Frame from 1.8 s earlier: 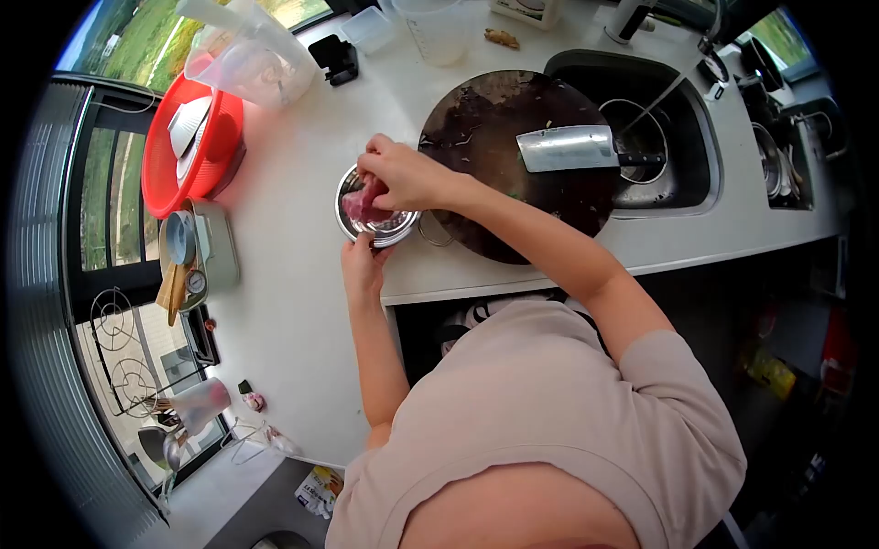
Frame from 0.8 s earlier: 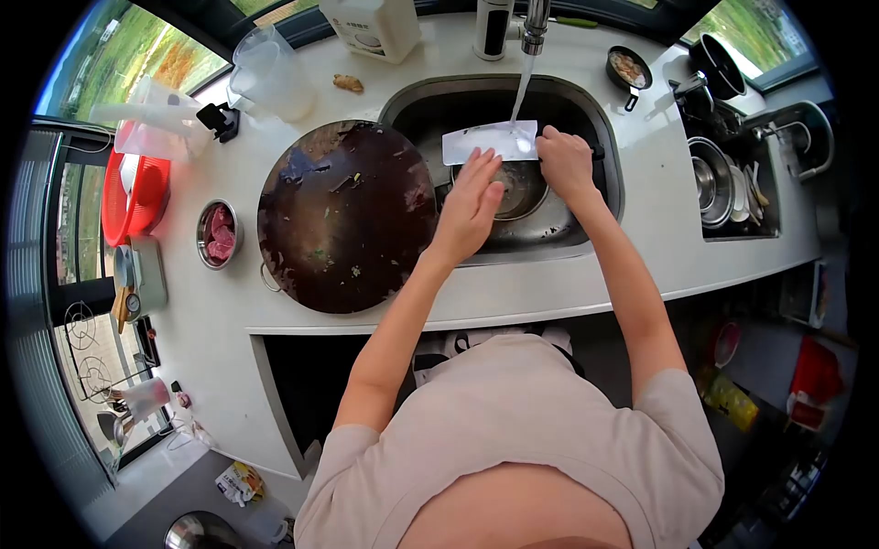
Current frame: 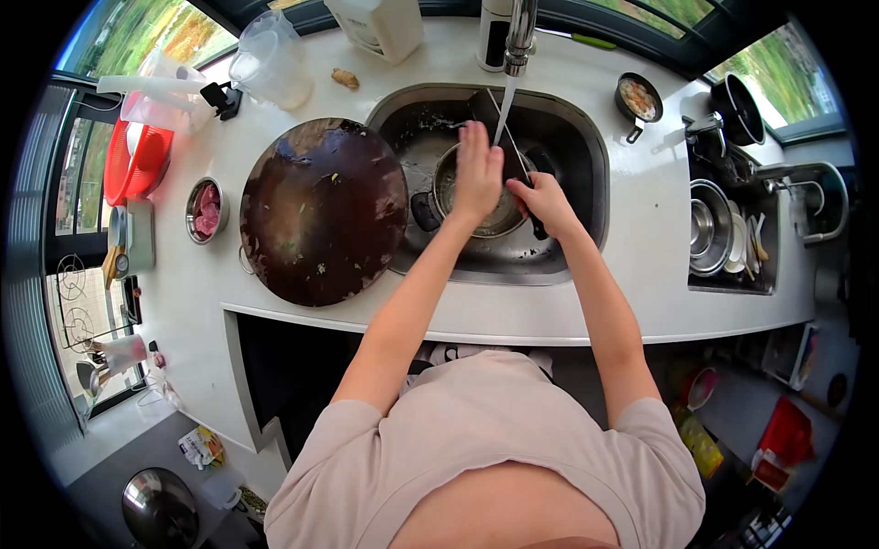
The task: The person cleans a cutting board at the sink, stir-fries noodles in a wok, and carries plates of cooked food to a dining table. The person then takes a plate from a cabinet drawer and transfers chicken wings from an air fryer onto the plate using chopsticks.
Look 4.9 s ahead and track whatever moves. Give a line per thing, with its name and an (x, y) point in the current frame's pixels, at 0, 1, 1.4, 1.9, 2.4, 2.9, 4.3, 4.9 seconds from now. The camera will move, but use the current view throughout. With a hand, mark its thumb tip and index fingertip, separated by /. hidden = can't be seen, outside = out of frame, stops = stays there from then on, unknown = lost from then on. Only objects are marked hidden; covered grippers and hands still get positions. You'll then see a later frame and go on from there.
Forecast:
cleaver with black handle: (508, 144) (738, 259) (795, 316) (833, 313) hidden (850, 330) hidden hidden
left hand: (495, 150)/(477, 123) (646, 206)/(642, 186) (762, 272)/(760, 259) (814, 290)/(814, 283) (836, 309)/(837, 303) (836, 304)/(837, 300) (800, 295)/(798, 286) (667, 371)/(662, 363)
right hand: (509, 186)/(510, 194) (729, 301)/(727, 299) (796, 325)/(794, 320) (835, 311)/(834, 317) unknown

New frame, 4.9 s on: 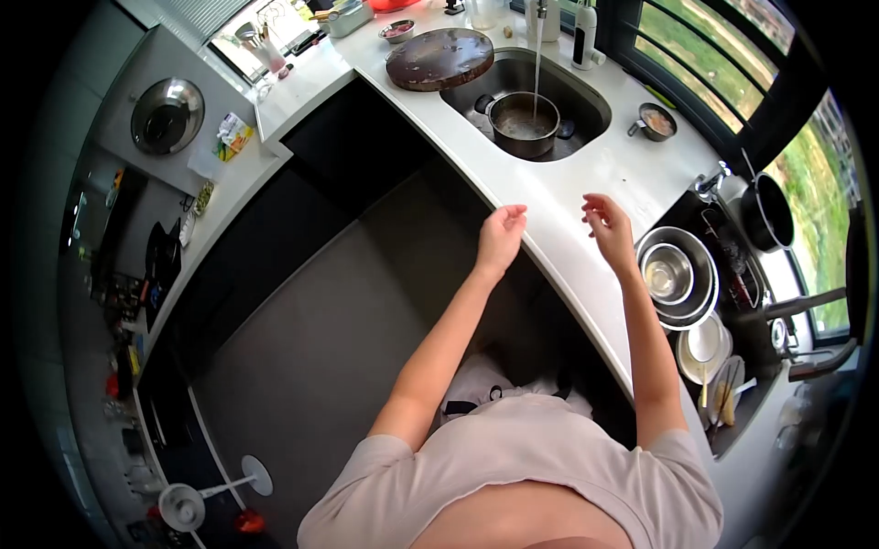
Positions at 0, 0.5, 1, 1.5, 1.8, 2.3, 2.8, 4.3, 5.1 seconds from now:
round dark wooden cutting board: (439, 59) (439, 59) (451, 76) stops
left hand: (524, 217)/(525, 210) (392, 84)/(393, 84) (393, 52)/(395, 56) stops
right hand: (593, 213)/(588, 200) (540, 83)/(537, 83) (522, 68)/(513, 63) (380, 58)/(391, 47) (494, 67)/(515, 67) (571, 94)/(560, 86) (388, 51)/(398, 42) (395, 54)/(410, 44) (577, 75)/(588, 77)

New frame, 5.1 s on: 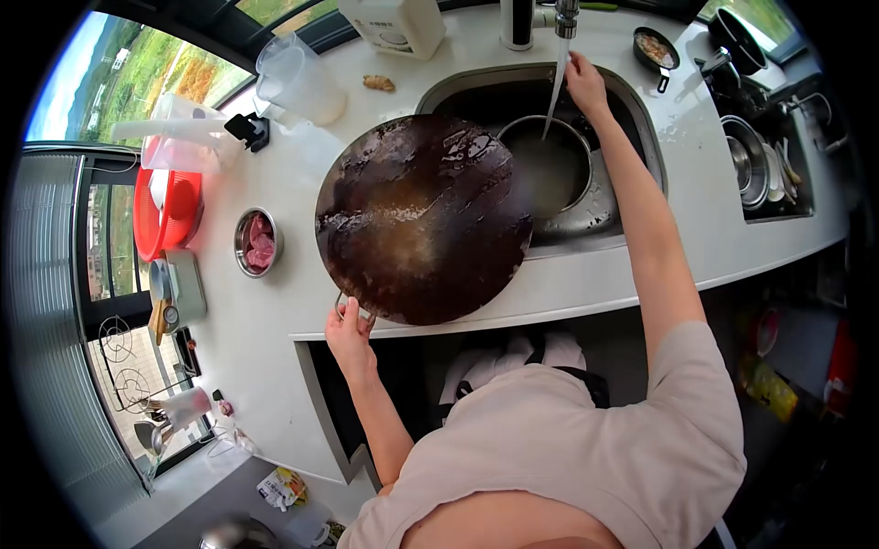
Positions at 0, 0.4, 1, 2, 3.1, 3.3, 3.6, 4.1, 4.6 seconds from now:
round dark wooden cutting board: (424, 220) (424, 223) (419, 223) (429, 222) (273, 349) (226, 436) (208, 475) (202, 457) (199, 459)
left hand: (351, 298)/(349, 307) (353, 297)/(351, 303) (349, 296)/(345, 304) (343, 296)/(340, 307) (195, 485)/(202, 469) (181, 526)/(183, 513) (167, 520)/(171, 514) (162, 489)/(169, 489) (162, 487)/(163, 483)
right hand: (563, 64)/(567, 53) (537, 0)/(536, 6) (458, 183)/(453, 146) (509, 160)/(520, 179) (340, 315)/(343, 309) (251, 406)/(262, 409) (228, 447)/(234, 454) (221, 438)/(228, 447) (218, 441)/(226, 440)

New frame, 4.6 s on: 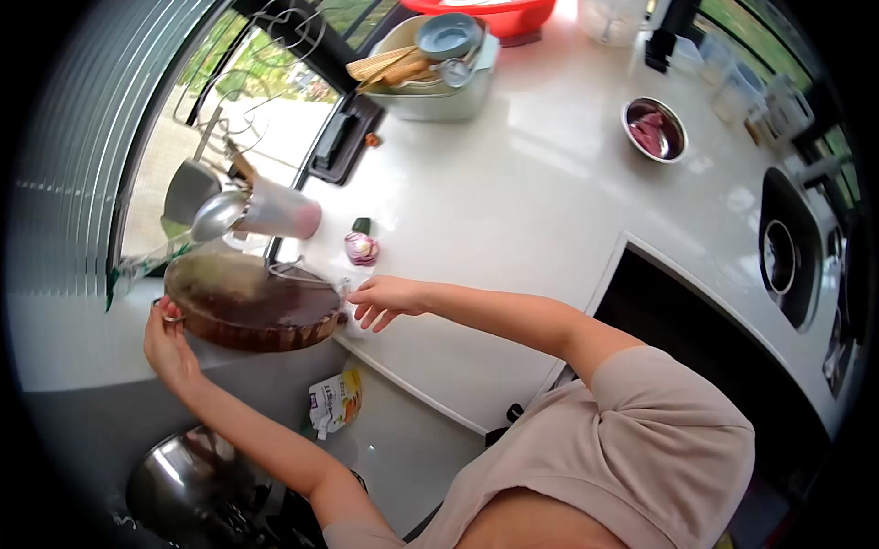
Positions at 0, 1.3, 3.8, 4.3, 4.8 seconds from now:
round dark wooden cutting board: (253, 299) (370, 134) stops
clear plastic measuring jug: (738, 93) outside hidden hidden outside
left hand: (152, 308)/(156, 300) outside unknown
right hand: (351, 295)/(351, 300) (735, 17)/(737, 23) unknown

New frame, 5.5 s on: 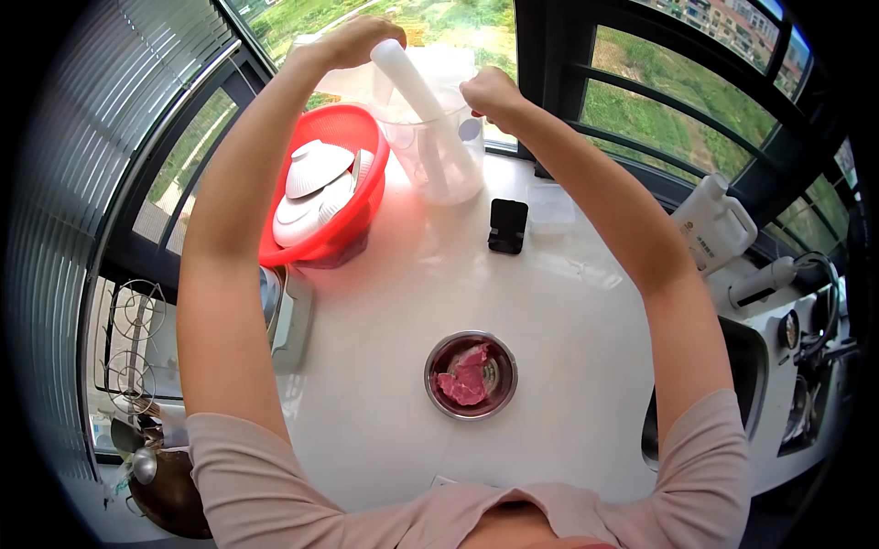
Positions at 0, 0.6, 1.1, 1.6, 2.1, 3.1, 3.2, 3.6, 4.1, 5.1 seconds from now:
small clear plastic measuring cup: hidden hidden (351, 147) (351, 141) (329, 40) hidden hidden hidden hidden hidden
small clear plastic box: (551, 207) (551, 207) (555, 220) (572, 263) (577, 284) (587, 294) (585, 297) (599, 315) (614, 336) (365, 423)
black phone stand: (507, 226) (507, 226) (507, 226) (507, 226) (507, 226) (507, 226) (507, 226) (512, 222) (523, 173) (513, 184)
white plastic jug with label: (714, 226) (714, 226) (714, 226) (714, 226) (714, 226) (714, 226) (714, 226) (714, 226) (714, 226) (703, 254)
left hand: (380, 46)/(399, 44) (359, 66)/(381, 27) (431, 220)/(410, 201) (355, 154)/(313, 153) (326, 58)/(293, 26) (343, 62)/(341, 34) (349, 88)/(331, 68) (519, 214)/(504, 198) (534, 192)/(512, 166) (357, 435)/(344, 422)
right hand: (465, 90)/(468, 98) (557, 170)/(556, 148) (564, 247)/(566, 195) (573, 294)/(582, 238) (580, 313)/(592, 256) (586, 323)/(602, 266) (585, 325)/(602, 268) unknown

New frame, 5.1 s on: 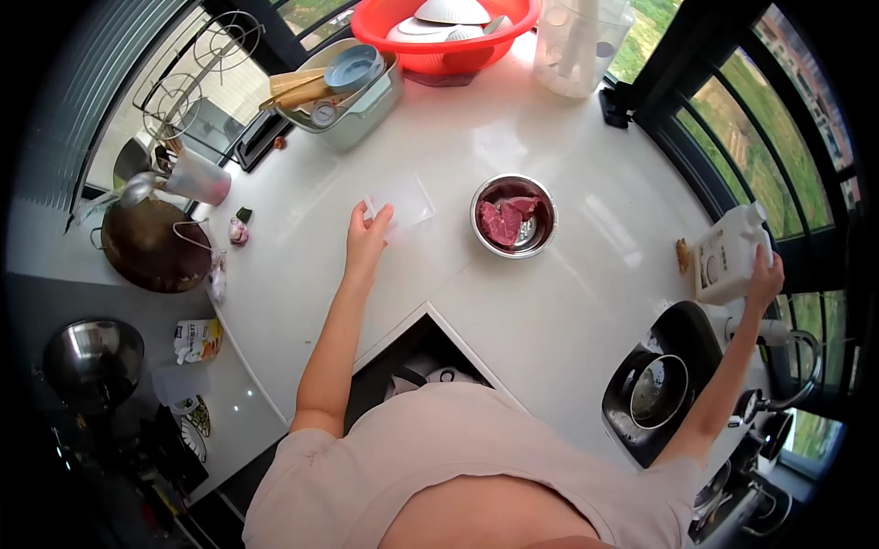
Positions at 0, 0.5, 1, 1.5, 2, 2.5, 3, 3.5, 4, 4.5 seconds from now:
small clear plastic box: (401, 206) (360, 209) hidden hidden hidden hidden hidden hidden hidden hidden
white plastic jug with label: (731, 255) (640, 347) (327, 455) (243, 501) (208, 446) stops
metal spatula with wooden handle: hidden hidden hidden (175, 477) (175, 477) (175, 477) (159, 474) (159, 482) (158, 484) (162, 472)
left hand: (391, 207)/(378, 200) (371, 181)/(347, 193) (318, 493)/(295, 451) (264, 538)/(262, 533) (223, 519)/(224, 516) (183, 483)/(180, 480) (185, 477)/(180, 473) (174, 495)/(178, 497) (181, 502)/(181, 500) (183, 507)/(182, 503)
right hand: (762, 245)/(768, 253) (693, 336)/(702, 329) (319, 482)/(310, 476) (219, 509)/(217, 501) (195, 454)/(198, 446) (185, 497)/(175, 486) (175, 494)/(165, 485) (168, 497)/(160, 490) (167, 499)/(162, 492) (177, 489)/(165, 481)

